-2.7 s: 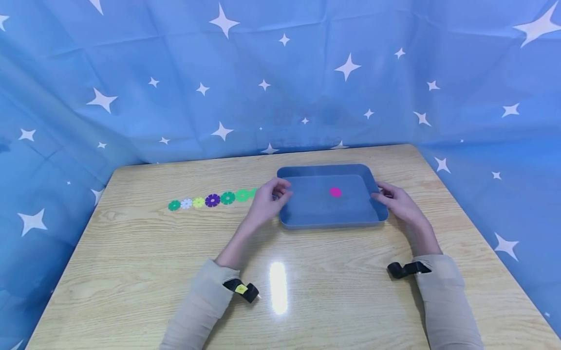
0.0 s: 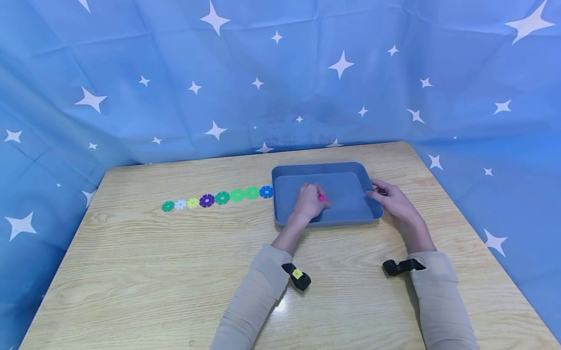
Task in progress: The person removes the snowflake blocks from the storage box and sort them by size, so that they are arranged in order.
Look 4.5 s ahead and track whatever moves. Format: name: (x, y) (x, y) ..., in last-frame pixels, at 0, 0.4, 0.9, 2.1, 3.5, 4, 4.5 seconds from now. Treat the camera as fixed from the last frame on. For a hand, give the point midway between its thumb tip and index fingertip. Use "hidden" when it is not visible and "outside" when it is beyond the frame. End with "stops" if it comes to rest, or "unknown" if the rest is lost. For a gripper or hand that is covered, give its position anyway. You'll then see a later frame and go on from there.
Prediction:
pink snowflake block: (323, 198) (322, 196) (316, 190) (239, 187) (154, 203) (153, 207) (154, 207)
left hand: (335, 202) (333, 199) (327, 190) (250, 187) (160, 198) (159, 204) (159, 205)

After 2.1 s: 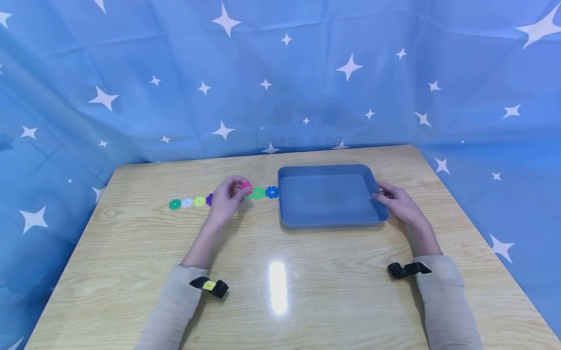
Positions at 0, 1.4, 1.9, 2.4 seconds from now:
pink snowflake block: (246, 187) (161, 200) (160, 204) (162, 205)
left hand: (256, 186) (168, 196) (167, 201) (166, 203)

